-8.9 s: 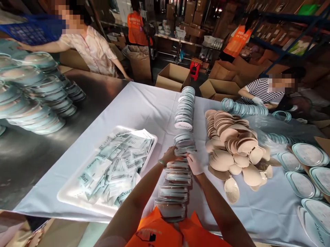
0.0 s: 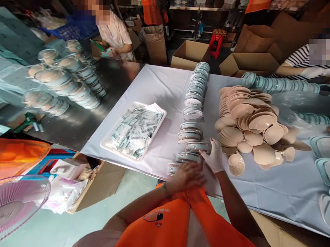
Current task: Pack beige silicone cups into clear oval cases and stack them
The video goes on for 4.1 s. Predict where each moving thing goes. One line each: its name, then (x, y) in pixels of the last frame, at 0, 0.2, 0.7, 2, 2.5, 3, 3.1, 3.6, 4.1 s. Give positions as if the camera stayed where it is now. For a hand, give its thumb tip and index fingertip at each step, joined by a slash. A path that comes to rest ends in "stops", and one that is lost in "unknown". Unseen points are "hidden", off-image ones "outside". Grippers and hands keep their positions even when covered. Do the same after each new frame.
stack of filled clear oval cases: (191, 143) (191, 143) (190, 142) (182, 113) (95, 103) (80, 104) stops
left hand: (197, 180)/(196, 170) (182, 166)/(172, 152) (190, 161)/(183, 150) (142, 139)/(142, 132) unknown
right hand: (201, 149)/(208, 140) (199, 145)/(203, 138) (192, 146)/(197, 141) unknown

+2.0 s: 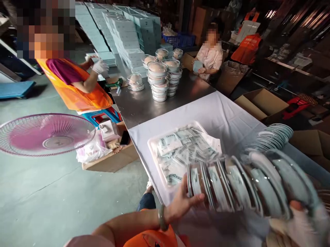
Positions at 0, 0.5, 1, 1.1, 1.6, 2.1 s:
stack of filled clear oval cases: (247, 184) (162, 104) (152, 98) stops
row of clear oval cases with teal rims: (272, 139) (272, 139) (272, 139) (272, 139) (272, 139) (279, 161)

